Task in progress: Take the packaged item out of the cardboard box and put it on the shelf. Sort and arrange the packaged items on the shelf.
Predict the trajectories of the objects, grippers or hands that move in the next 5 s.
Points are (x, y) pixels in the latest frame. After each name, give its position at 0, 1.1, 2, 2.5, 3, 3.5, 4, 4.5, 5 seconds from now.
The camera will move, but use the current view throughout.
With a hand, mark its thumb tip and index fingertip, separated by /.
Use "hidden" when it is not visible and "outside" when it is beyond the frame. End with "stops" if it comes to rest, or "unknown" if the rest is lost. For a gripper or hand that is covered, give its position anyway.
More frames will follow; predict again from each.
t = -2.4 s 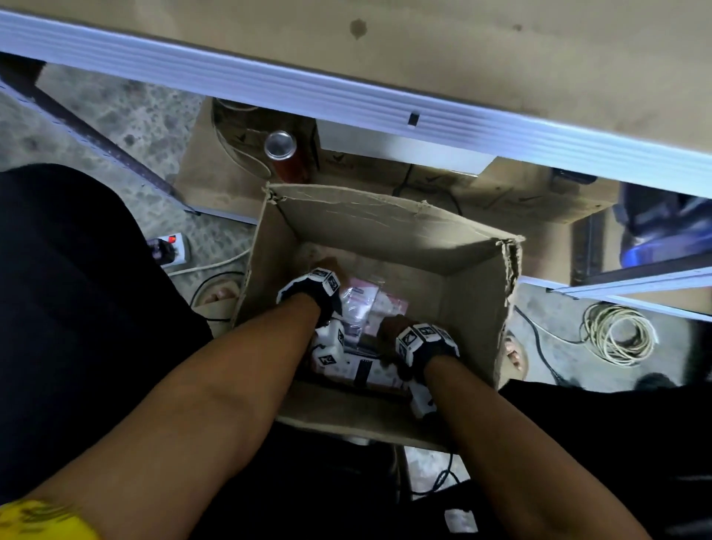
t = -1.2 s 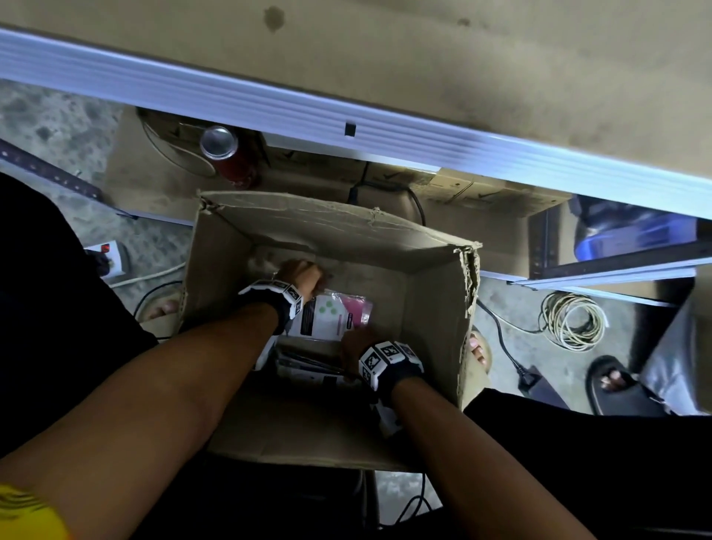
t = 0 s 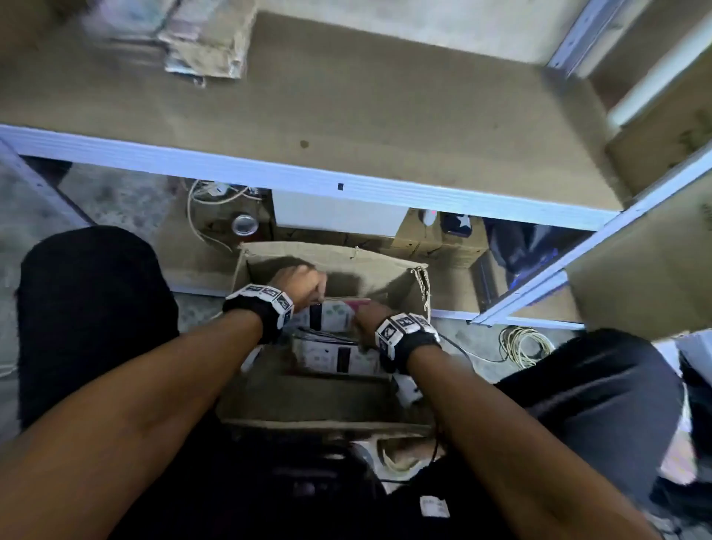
pink and white plastic packets: (327, 316) (342, 61) outside outside outside outside outside stops
stack of pink and white packets: (336, 355) (420, 180) (308, 2) outside outside hidden hidden hidden hidden
black ENE stocking pack: hidden hidden hidden hidden hidden (232, 11) (336, 34) outside (377, 69)
left hand: (317, 293)/(320, 297) outside outside outside outside outside (271, 29)/outside (392, 4)/(396, 2) (370, 55)/(368, 63)
right hand: (360, 332)/(354, 318) (492, 145)/(486, 135) (342, 10)/(341, 12) outside/(243, 8) (206, 11)/(248, 7) (229, 25)/(269, 26) (356, 10)/(348, 6) outside (406, 97)/(402, 93)

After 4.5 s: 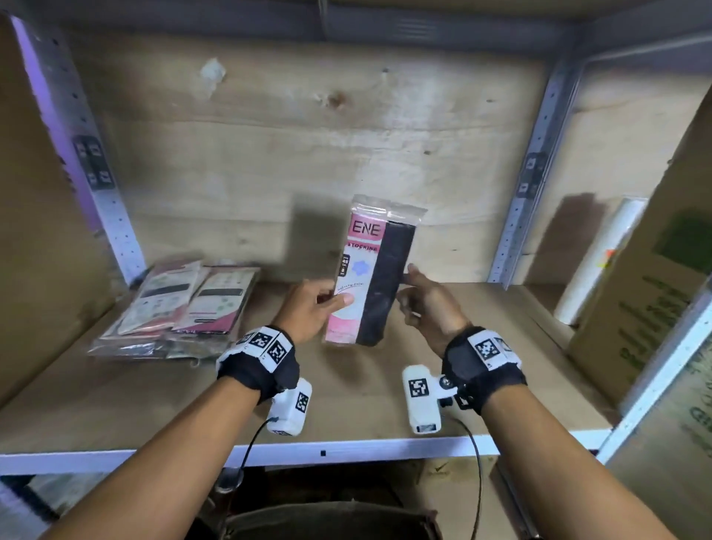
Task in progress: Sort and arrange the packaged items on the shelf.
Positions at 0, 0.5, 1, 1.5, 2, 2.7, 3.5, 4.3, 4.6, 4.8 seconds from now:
black ENE stocking pack: (373, 274) (346, 332) (346, 358) (389, 352) (391, 350) (385, 333) (412, 328) (471, 317) stops
left hand: (349, 296)/(352, 291) (338, 325)/(338, 325) (301, 293)/(297, 308) (336, 283)/(331, 309) (314, 279)/(331, 311) (383, 362)/(377, 354) (412, 354)/(403, 342) (469, 337)/(472, 329) (460, 319)/(445, 314) (411, 293)/(407, 302)
right hand: (404, 268)/(393, 287) (374, 351)/(370, 344) (385, 358)/(378, 358) (434, 350)/(432, 349) (441, 345)/(432, 348) (417, 360)/(412, 350) (441, 347)/(443, 336) (497, 332)/(497, 321) (507, 321)/(507, 311) (491, 319)/(486, 312)

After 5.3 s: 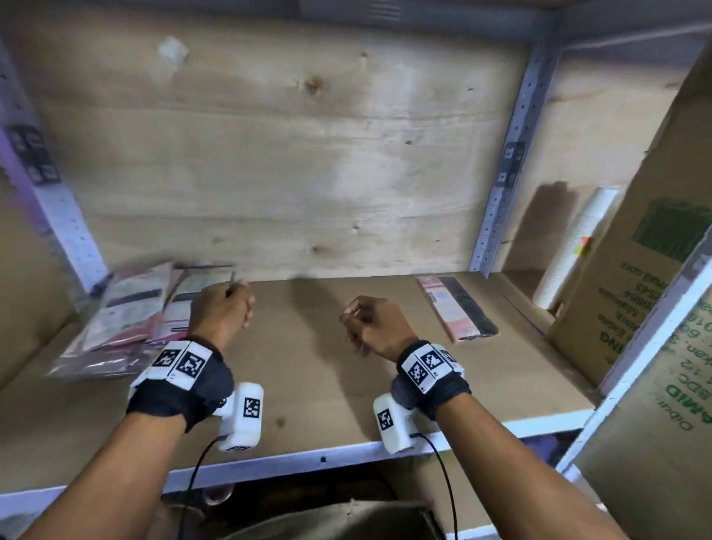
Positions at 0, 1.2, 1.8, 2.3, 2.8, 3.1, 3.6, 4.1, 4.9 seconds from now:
wider black ENE stocking pack: (195, 292) (311, 305) (351, 310) (356, 353) (359, 360) (360, 356) (362, 344) (370, 315) (384, 322)
left hand: (242, 284)/(250, 305) (273, 315)/(277, 300) (342, 303)/(344, 303) (313, 294)/(306, 290) (305, 286)/(293, 321) (306, 286)/(298, 321) (285, 272)/(302, 302) (368, 349)/(362, 342) (380, 352)/(373, 342)
right hand: (345, 319)/(347, 324) (313, 285)/(305, 294) (384, 327)/(388, 332) (392, 347)/(387, 347) (398, 358)/(390, 355) (401, 353)/(393, 352) (406, 345)/(395, 343) (400, 330)/(392, 324) (405, 341)/(414, 337)

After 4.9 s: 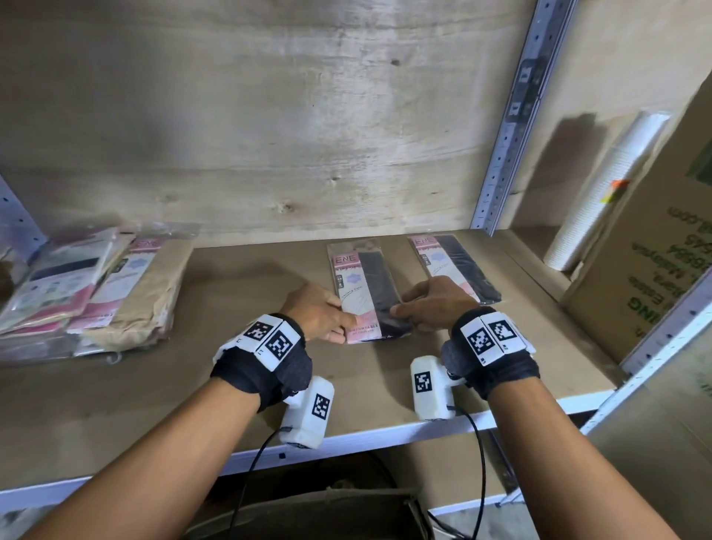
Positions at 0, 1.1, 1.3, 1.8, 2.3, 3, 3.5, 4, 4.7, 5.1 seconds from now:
wider black ENE stocking pack: (367, 291) (443, 252) (454, 263) (458, 264) (449, 266) stops
beige ENE stocking pack: (133, 284) (133, 284) (133, 284) (133, 284) (133, 284) (133, 284) (166, 290) (272, 314) (330, 329) (340, 320)
left hand: (360, 326)/(353, 314) (437, 293)/(424, 270) (456, 298)/(443, 276) (458, 302)/(452, 285) (321, 250)/(321, 269) (64, 266)/(81, 290) (57, 266)/(75, 286) (178, 255)/(161, 252) (253, 255)/(241, 292) (258, 269)/(275, 261)
right hand: (390, 312)/(402, 308) (472, 272)/(476, 260) (485, 276)/(484, 269) (484, 278)/(486, 272) (427, 270)/(427, 266) (158, 280)/(179, 291) (170, 305)/(194, 311) (315, 317)/(313, 305) (374, 323)/(376, 328) (384, 320)/(385, 323)

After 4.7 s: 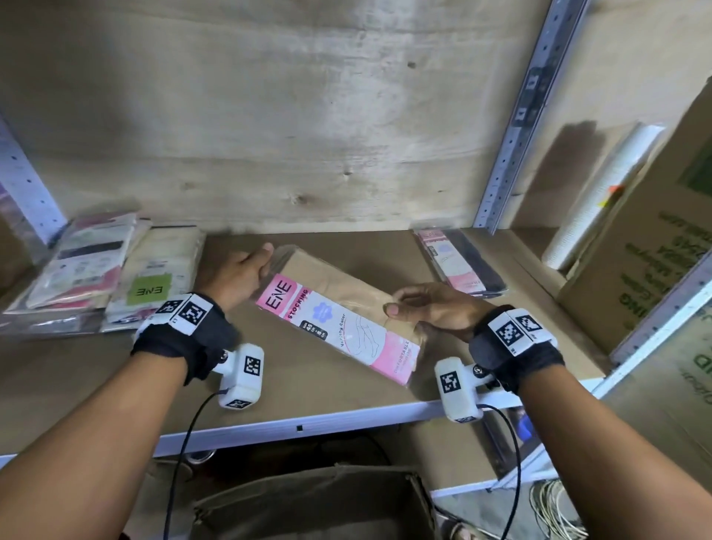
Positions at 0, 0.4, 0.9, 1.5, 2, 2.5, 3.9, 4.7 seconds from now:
beige ENE stocking pack: (343, 315) (351, 307) (348, 285) (296, 259) (299, 260) (304, 261) (368, 283) (391, 271)
left hand: (272, 243)/(261, 277) (277, 256)/(293, 250) (262, 231)/(279, 262) (296, 260)/(297, 257) (299, 260)/(298, 257) (337, 294)/(323, 269) (368, 318)/(349, 300) (388, 308)/(374, 289)
right hand: (386, 310)/(388, 314) (394, 308)/(394, 311) (390, 289)/(389, 293) (373, 288)/(368, 298) (368, 282)/(354, 283) (361, 292)/(354, 288) (391, 312)/(400, 309) (414, 293)/(421, 288)

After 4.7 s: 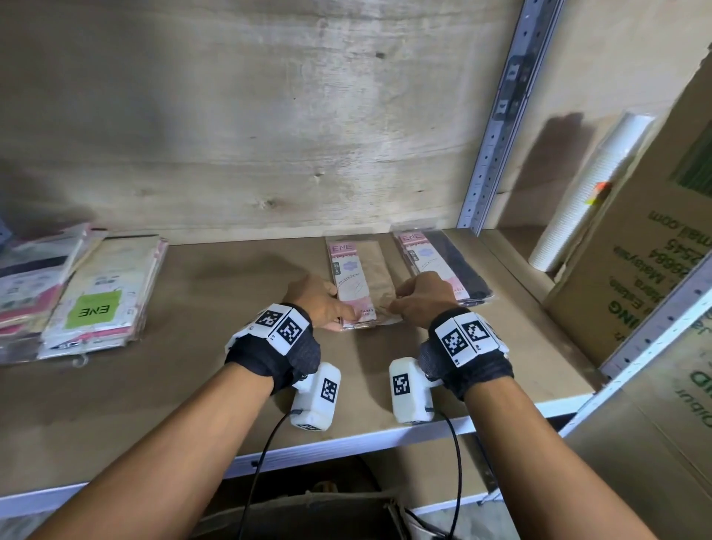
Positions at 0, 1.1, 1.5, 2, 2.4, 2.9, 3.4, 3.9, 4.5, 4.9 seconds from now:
beige ENE stocking pack: (362, 281) (347, 272) stops
green ENE foot sock pack: (106, 294) (106, 294) (106, 294) (106, 293) (175, 287) (246, 295) (266, 327) (250, 336) (274, 286) (277, 302)
left hand: (361, 321)/(347, 300) (187, 294)/(181, 294) (63, 307)/(51, 315) (46, 310)/(62, 294) (161, 319)/(163, 282) (239, 281)/(247, 275) (226, 250)/(225, 252) (189, 250)/(204, 268) (275, 329)/(279, 321) (260, 342)/(256, 339)
right hand: (389, 303)/(397, 297) (274, 309)/(273, 311) (147, 293)/(163, 301) (131, 310)/(160, 300) (200, 266)/(197, 275) (281, 296)/(288, 301) (293, 322)/(294, 324) (294, 342)/(297, 342) (294, 317)/(298, 315) (299, 339)/(313, 334)

